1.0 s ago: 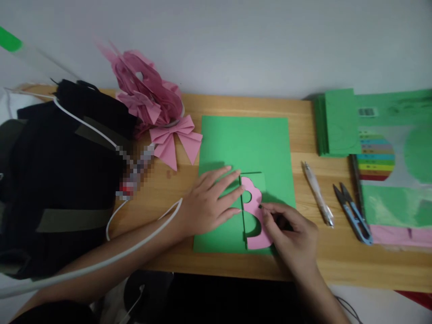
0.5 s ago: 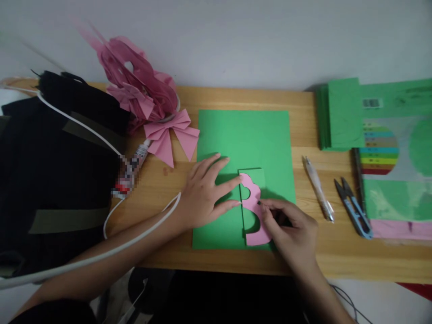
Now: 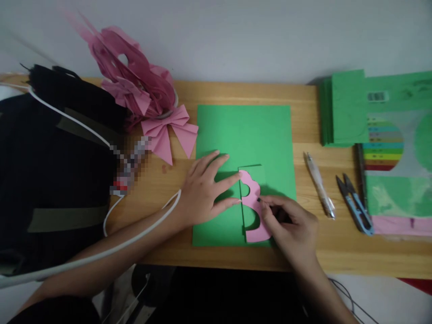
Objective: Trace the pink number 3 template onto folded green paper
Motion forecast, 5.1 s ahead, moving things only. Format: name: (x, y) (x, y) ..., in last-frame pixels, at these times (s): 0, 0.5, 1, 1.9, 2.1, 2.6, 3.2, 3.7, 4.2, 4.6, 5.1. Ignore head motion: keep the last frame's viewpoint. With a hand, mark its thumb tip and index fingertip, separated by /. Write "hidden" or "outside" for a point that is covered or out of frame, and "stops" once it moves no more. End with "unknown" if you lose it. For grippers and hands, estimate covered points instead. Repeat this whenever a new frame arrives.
clear plastic pen: (319, 185) (319, 185) (319, 185) (319, 185) (319, 185) (319, 185) (308, 179) (295, 171) (302, 172) (299, 173) (296, 170)
left hand: (238, 199)/(240, 176) (237, 197)/(240, 176) (237, 195)/(241, 174) (241, 196)/(240, 178) (244, 205)/(245, 183) (244, 223)/(251, 194) (242, 222)/(251, 195) (243, 220)/(250, 194) (246, 218)/(252, 194) stops
right hand: (263, 204)/(261, 201) (260, 204)/(260, 202) (249, 199)/(256, 199) (249, 225)/(252, 200) (248, 224)/(252, 201) (249, 224)/(252, 202) (318, 173)/(307, 154) (264, 145)/(247, 163) (262, 162)/(252, 171) (259, 162)/(251, 171) (255, 162)/(247, 171)

